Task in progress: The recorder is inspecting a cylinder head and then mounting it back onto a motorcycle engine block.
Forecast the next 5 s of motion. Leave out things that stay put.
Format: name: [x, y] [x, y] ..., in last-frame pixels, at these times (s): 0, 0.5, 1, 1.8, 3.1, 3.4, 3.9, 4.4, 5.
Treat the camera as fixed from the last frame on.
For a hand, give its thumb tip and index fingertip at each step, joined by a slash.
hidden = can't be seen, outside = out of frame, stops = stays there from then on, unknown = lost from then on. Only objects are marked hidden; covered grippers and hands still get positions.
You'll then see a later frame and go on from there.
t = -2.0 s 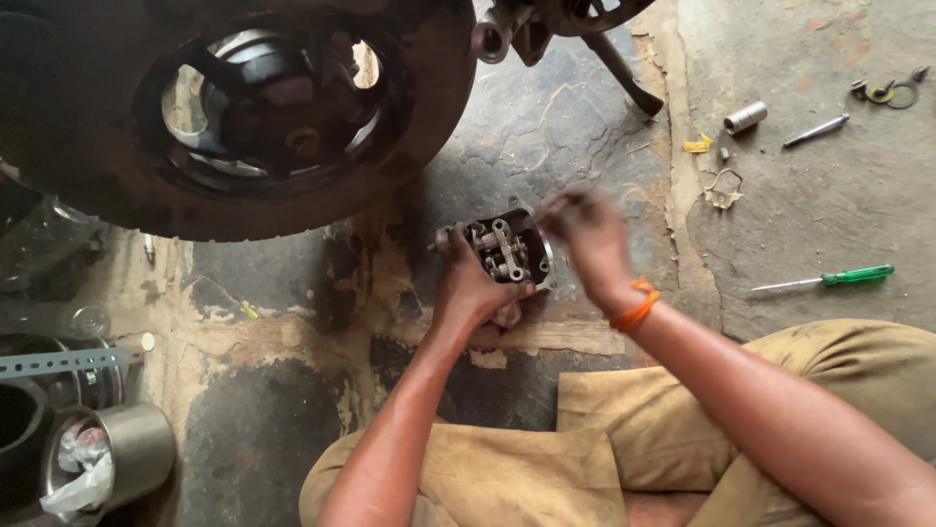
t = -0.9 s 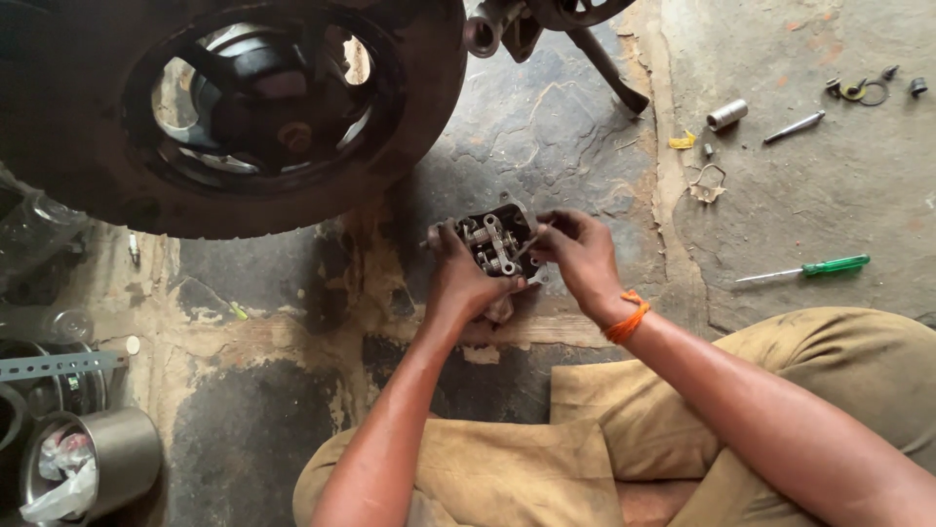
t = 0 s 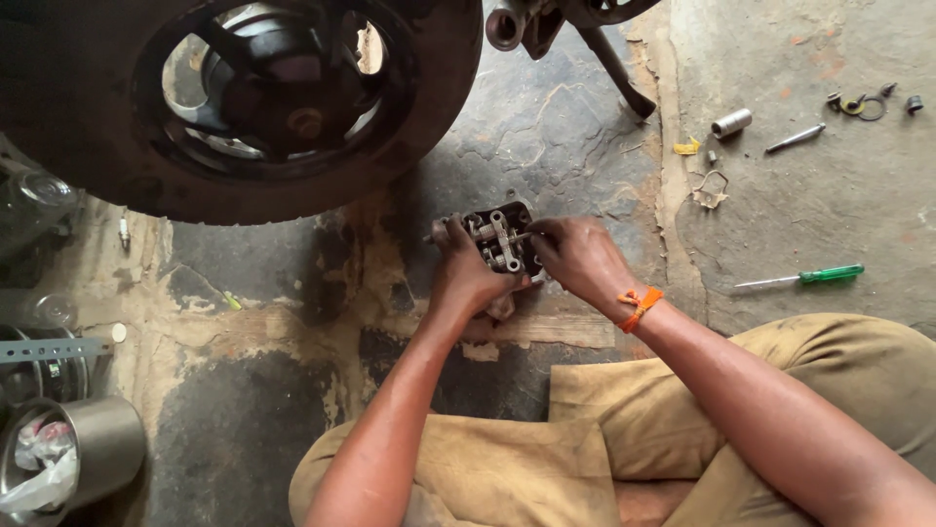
L-shaped Allen key: [526, 236] [526, 236] [553, 269] [525, 242] [526, 237] [526, 215] [514, 221] [521, 215] [522, 211]
left hand: [528, 281]/[441, 211] [533, 280]/[444, 213] [529, 268]/[443, 218] [530, 291]/[473, 203] stops
right hand: [535, 238]/[531, 228] [532, 236]/[528, 226] [526, 234]/[532, 244] [528, 243]/[546, 281] [529, 227]/[526, 214] [517, 225]/[521, 220] [506, 231]/[513, 225] [510, 225]/[516, 225] [510, 224]/[515, 222]

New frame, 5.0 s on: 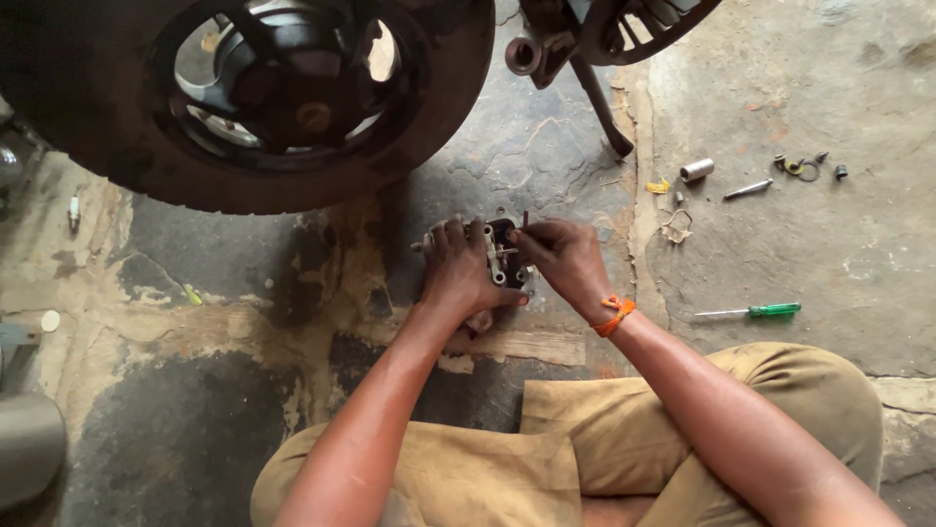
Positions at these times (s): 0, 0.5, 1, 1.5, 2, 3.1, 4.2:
L-shaped Allen key: [525, 225] [516, 243] [522, 224] [523, 228] [521, 215] [515, 208] [486, 223]
right hand: [514, 237]/[516, 236] [518, 239]/[520, 233] [516, 240]/[516, 235] [518, 239]/[518, 237] [517, 239]/[514, 230] [511, 236]/[507, 227] [468, 151]/[480, 178]

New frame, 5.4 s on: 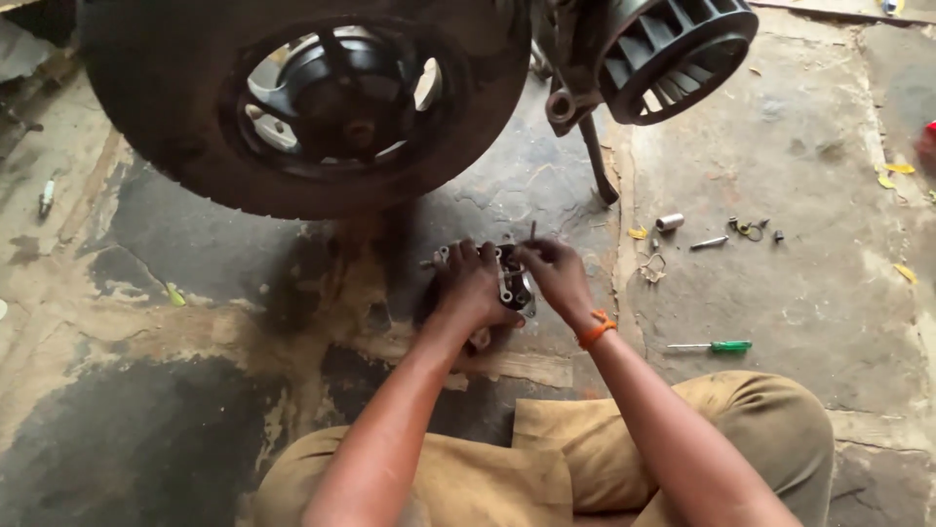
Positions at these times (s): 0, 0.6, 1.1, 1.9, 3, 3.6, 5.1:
aluminium cylinder head: [502, 281] [496, 288] [486, 291] [486, 290] [496, 280] [480, 298] [482, 288]
L-shaped Allen key: [531, 234] [532, 275] [532, 311] [516, 282] hidden hidden hidden
left hand: [518, 327]/[485, 244] [516, 330]/[485, 250] [518, 332]/[486, 246] [521, 330]/[485, 241] [517, 327]/[486, 241] [497, 245]/[448, 220] [448, 258]/[480, 250]
right hand: [521, 247]/[522, 248] [546, 275]/[537, 263] [529, 275]/[523, 282] [527, 272]/[524, 301] [558, 315]/[569, 328] [539, 286]/[534, 301] [533, 337]/[550, 260]

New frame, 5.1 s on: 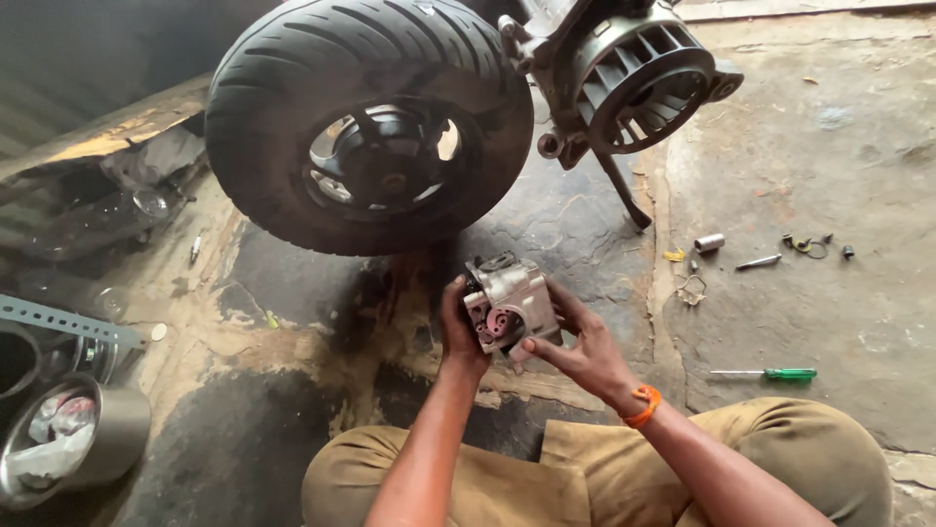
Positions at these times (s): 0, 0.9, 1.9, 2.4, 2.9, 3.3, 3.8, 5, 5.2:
aluminium cylinder head: [507, 306] [550, 344] [550, 338] [550, 338] [550, 338] [550, 338] [546, 351] [558, 340] [553, 340]
L-shaped Allen key: hidden hidden [620, 339] [620, 339] [620, 339] [620, 339] [605, 348] [699, 347] [691, 345]
scooter engine block with rear wheel: [494, 100] [494, 100] [491, 49] [479, 73] [458, 106] [452, 118] stops
left hand: [457, 277]/[489, 269] [536, 320]/[556, 323] outside unknown
right hand: [525, 346]/[549, 275] [580, 296]/[572, 315] [705, 25]/[712, 42] [690, 98]/[697, 111] [668, 183]/[680, 157] [668, 275]/[685, 254] [621, 357]/[613, 342] [699, 319]/[703, 319] [589, 340]/[612, 312]

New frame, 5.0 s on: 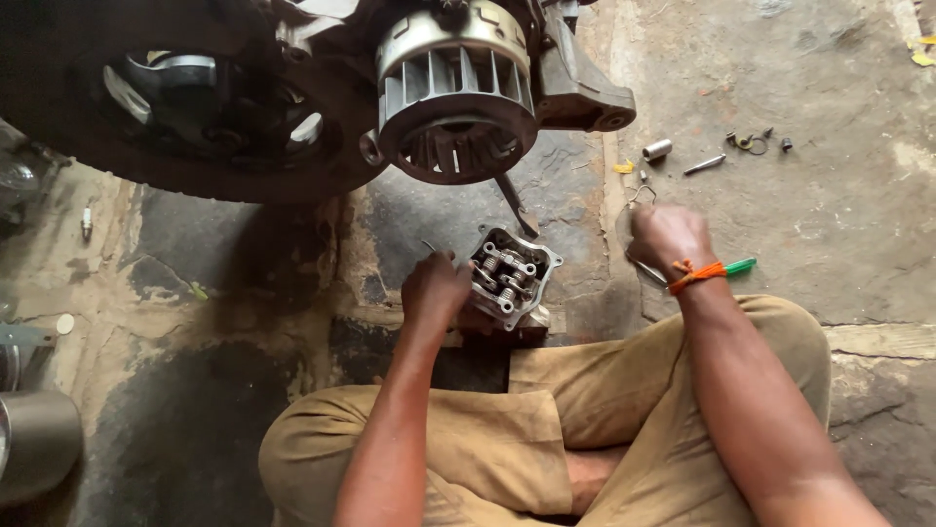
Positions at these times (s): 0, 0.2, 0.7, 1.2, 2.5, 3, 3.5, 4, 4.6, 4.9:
aluminium cylinder head: [509, 281] [504, 282] [497, 277] [511, 274] [605, 269] [583, 229] [592, 274] [562, 347] [570, 367] [552, 349]
left hand: [472, 263]/[451, 255] [455, 258]/[446, 274] [457, 251]/[456, 274] [479, 232]/[468, 268] [619, 223]/[596, 123] [665, 330]/[662, 256] [480, 269]/[558, 277] [503, 305]/[580, 294] [466, 307]/[572, 318] [478, 312]/[560, 304]
right hand: [645, 240]/[649, 241] [536, 275]/[559, 243] [495, 322]/[522, 241] [511, 266]/[541, 240] [569, 292]/[528, 248] [650, 243]/[581, 205] [638, 236]/[563, 229] [567, 255]/[541, 256] [584, 499]/[596, 350] [559, 446]/[594, 355]

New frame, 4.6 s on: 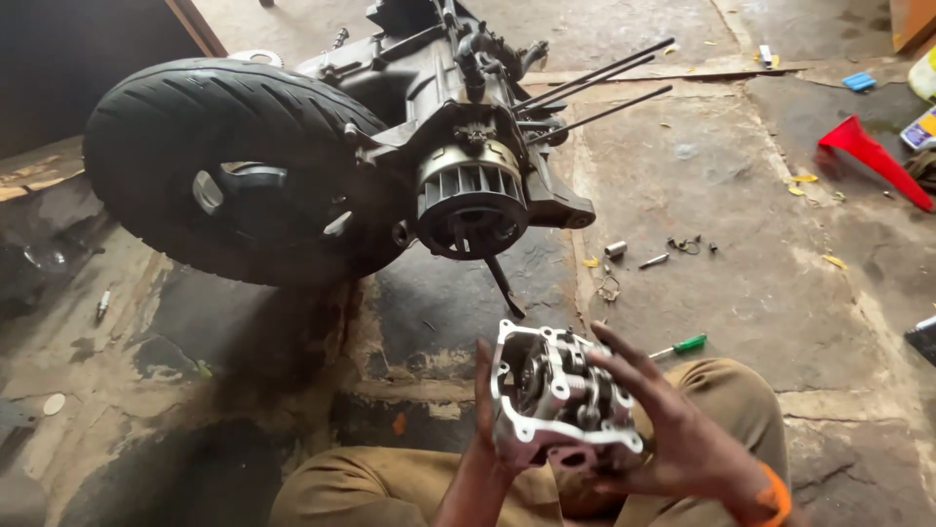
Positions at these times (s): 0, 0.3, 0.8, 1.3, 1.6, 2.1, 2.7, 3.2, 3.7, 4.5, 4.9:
aluminium cylinder head: [563, 398] [543, 388] [520, 422] [525, 439] [536, 419] [566, 413] [649, 389] [646, 389] [653, 375] [760, 45] [715, 43]
left hand: [475, 338]/[563, 341] [484, 345]/[551, 333] [474, 343]/[559, 336] [490, 341]/[609, 354] [502, 347]/[603, 361] [496, 342]/[569, 351] [589, 414]/[566, 342] [584, 413]/[568, 344] [592, 401]/[572, 328] [557, 341]/[546, 305] [545, 376]/[529, 341]
right hand: [593, 487]/[587, 352] [566, 440]/[586, 355] [546, 479]/[584, 384] [535, 491]/[633, 427] [540, 490]/[589, 405] [598, 474]/[613, 356] [779, 409]/[684, 367] [784, 444]/[699, 368] [688, 455]/[713, 326] [839, 30]/[827, 11] [769, 27]/[761, 21]

